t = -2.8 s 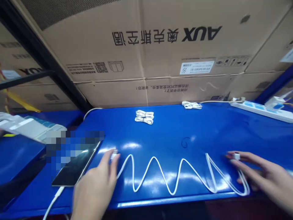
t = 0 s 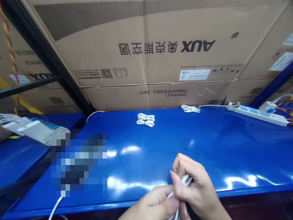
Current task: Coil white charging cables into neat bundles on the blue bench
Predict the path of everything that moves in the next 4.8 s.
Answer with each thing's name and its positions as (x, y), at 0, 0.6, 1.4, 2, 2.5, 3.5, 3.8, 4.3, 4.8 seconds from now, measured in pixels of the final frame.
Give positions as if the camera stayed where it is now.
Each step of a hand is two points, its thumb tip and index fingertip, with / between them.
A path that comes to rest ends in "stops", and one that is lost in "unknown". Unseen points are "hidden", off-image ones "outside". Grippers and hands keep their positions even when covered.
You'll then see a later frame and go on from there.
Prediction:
white charging cable: (179, 191) (169, 174) (130, 157) (167, 170) (171, 183) (166, 180) (164, 176) (161, 178) (164, 190)
black twist tie: (185, 144) (184, 146) (176, 155) (163, 172) (170, 179) (166, 176) (165, 175) (166, 176) (168, 187)
right hand: (170, 173)/(182, 189) (183, 147)/(182, 147) (188, 156)/(183, 159) (182, 180)/(172, 185) (175, 169)/(170, 179) (177, 177)/(166, 175) (172, 172)/(163, 172) (172, 175)/(164, 176) (173, 184)/(171, 195)

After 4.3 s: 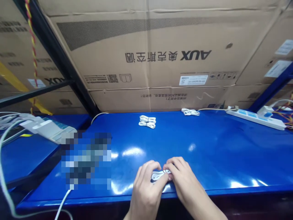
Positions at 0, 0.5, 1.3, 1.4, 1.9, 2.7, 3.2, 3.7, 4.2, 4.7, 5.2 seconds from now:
white charging cable: (161, 175) (164, 185) (156, 176) (155, 175) (163, 174) (153, 173) (150, 117) (148, 114) stops
white charging cable: (147, 125) (147, 125) (147, 125) (147, 125) (147, 125) (147, 125) (147, 125) (146, 125) (158, 157) (164, 166) (154, 162)
black twist tie: (165, 173) (168, 182) (162, 174) (161, 173) (164, 172) (159, 169) hidden hidden hidden hidden hidden
black twist tie: hidden hidden hidden hidden hidden hidden hidden hidden (153, 161) (163, 171) (184, 151)
left hand: (164, 176)/(171, 176) (168, 190)/(174, 188) (162, 173)/(159, 177) (162, 171)/(159, 176) (164, 177)/(166, 174) (162, 171)/(159, 175) (154, 164)/(142, 144) (155, 167)/(152, 150) (154, 165)/(158, 165) (167, 173)/(169, 187) (155, 163)/(164, 170)
right hand: (172, 173)/(163, 173) (172, 180)/(170, 189) (168, 178)/(161, 175) (167, 176)/(161, 174) (165, 170)/(165, 174) (166, 170)/(158, 167) (152, 120)/(153, 120) (146, 124)/(147, 121) (161, 154)/(154, 144) (170, 165)/(167, 173) (189, 154)/(186, 158)

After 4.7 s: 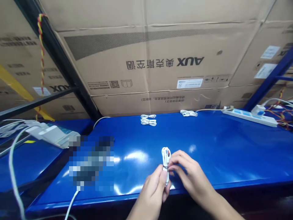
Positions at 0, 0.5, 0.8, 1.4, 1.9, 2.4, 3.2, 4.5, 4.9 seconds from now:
white charging cable: (166, 164) (157, 160) (167, 164) (164, 170) (164, 167) (163, 167) (164, 166) (159, 166) (158, 168)
black twist tie: (165, 167) (184, 150) (185, 144) stops
left hand: (169, 169)/(172, 183) (158, 161)/(166, 168) (172, 172)/(177, 171) (169, 170)/(162, 169) (159, 168)/(158, 159) (160, 171)/(160, 168) (164, 171)/(165, 169) (144, 166)/(151, 158) (144, 164)/(146, 160)
right hand: (172, 163)/(169, 170) (188, 152)/(186, 156) (175, 163)/(171, 158) (169, 165)/(166, 161) (170, 160)/(167, 158) (169, 162)/(166, 160) (169, 167)/(166, 164) (167, 168)/(165, 166) (167, 169)/(164, 166)

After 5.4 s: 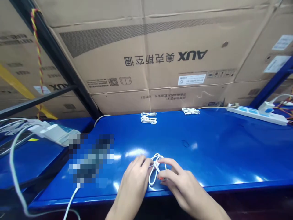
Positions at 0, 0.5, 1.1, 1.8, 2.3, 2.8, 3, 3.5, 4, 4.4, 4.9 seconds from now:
white charging cable: (156, 168) (154, 174) (159, 169) (165, 172) (157, 173) (175, 165) (173, 171) (174, 169) (174, 175) stops
left hand: (149, 166)/(154, 167) (140, 165)/(144, 172) (159, 179)/(169, 176) (160, 166)/(161, 181) (108, 152)/(109, 161) (120, 154)/(122, 162) (154, 162)/(157, 167) (151, 155)/(154, 147) (167, 164)/(167, 152) (181, 200)/(174, 156) (173, 178)/(166, 171)
right hand: (167, 180)/(157, 183) (169, 180)/(156, 184) (168, 182)/(164, 181) (163, 177)/(161, 172) (220, 153)/(221, 152) unknown

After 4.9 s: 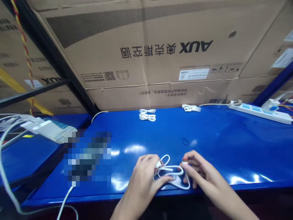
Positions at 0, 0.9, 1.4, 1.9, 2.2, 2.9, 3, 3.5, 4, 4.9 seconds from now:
white charging cable: (172, 174) (174, 179) (165, 179) (165, 178) (165, 178) (164, 187) (163, 187) (162, 173) (160, 177) (162, 173)
left hand: (171, 178)/(164, 170) (168, 183)/(175, 177) (161, 190)/(159, 161) (158, 176)/(157, 156) (160, 175)/(158, 156) (169, 179)/(167, 182) (168, 173)/(165, 176) (146, 161)/(146, 167) (156, 162)/(154, 166) (159, 182)/(162, 169)
right hand: (182, 164)/(180, 165) (179, 165)/(170, 162) (173, 173)/(164, 171) (171, 176)/(168, 179) (180, 169)/(171, 162) (170, 173)/(167, 175) (170, 174)/(166, 176) (176, 163)/(172, 167) (174, 178)/(165, 161) (169, 178)/(163, 168)

